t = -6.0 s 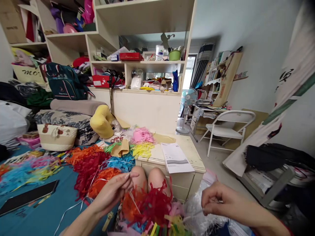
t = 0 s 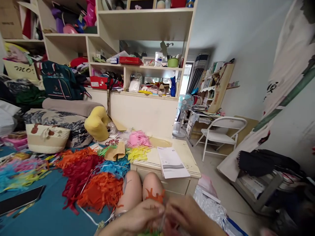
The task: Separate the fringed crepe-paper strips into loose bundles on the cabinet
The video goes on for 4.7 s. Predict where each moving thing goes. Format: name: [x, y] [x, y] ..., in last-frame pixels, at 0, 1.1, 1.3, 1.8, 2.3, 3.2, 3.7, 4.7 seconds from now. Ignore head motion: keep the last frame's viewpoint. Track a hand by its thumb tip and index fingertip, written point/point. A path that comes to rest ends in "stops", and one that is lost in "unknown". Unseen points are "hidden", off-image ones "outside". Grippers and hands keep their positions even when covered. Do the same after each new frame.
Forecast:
multicolored paper tassel garland: [158, 227] [148, 216] [152, 215] [154, 213] [148, 212] [156, 211] [155, 210] [162, 212]
left hand: [163, 201]/[165, 210] [153, 177]/[158, 182] [155, 181]/[159, 188] [158, 181]/[160, 190] [157, 179]/[161, 187] [160, 182]/[166, 188] [167, 187]/[167, 191] [161, 192]/[165, 172]

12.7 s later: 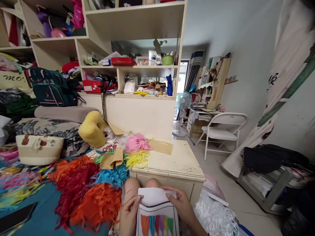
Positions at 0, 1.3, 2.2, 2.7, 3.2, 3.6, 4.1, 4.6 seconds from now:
white printed cardboard box: [157, 215] [156, 225] [158, 224] [159, 224] [160, 224] [160, 227] [160, 227] [155, 226]
left hand: [140, 197]/[142, 198] [146, 202]/[147, 204] [144, 208]/[143, 208] [147, 208]/[145, 213] [145, 202]/[144, 210] [145, 209]/[142, 210] [143, 208]/[147, 210] [167, 230]/[170, 223]
right hand: [166, 194]/[162, 190] [170, 215]/[164, 214] [175, 223]/[168, 218] [167, 215]/[162, 210] unknown

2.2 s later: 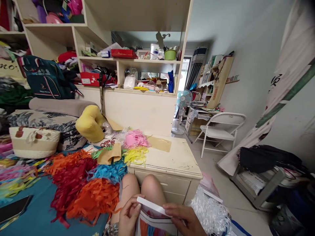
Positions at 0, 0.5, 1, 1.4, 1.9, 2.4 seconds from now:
left hand: [141, 203]/[141, 203] [145, 204]/[143, 209] [143, 198]/[142, 205] [143, 205]/[140, 206] [140, 203]/[144, 206] [164, 226]/[167, 219]
right hand: [173, 219]/[166, 214] [164, 211]/[160, 206] unknown

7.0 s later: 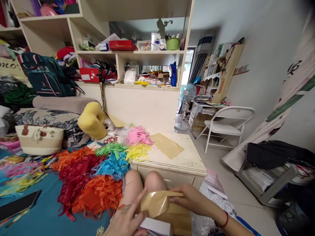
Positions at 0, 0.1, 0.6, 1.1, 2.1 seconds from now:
folded brown paper sheet: [165, 208] [164, 207] [164, 208] [150, 205] [152, 201]
left hand: [144, 232]/[144, 217] [146, 232]/[145, 216] [147, 229]/[147, 213] [146, 233]/[146, 216] [149, 222]/[149, 212]
right hand: [170, 199]/[169, 201] [168, 199]/[166, 201] [172, 214]/[162, 189] [154, 215]/[153, 208] [159, 204]/[157, 202]

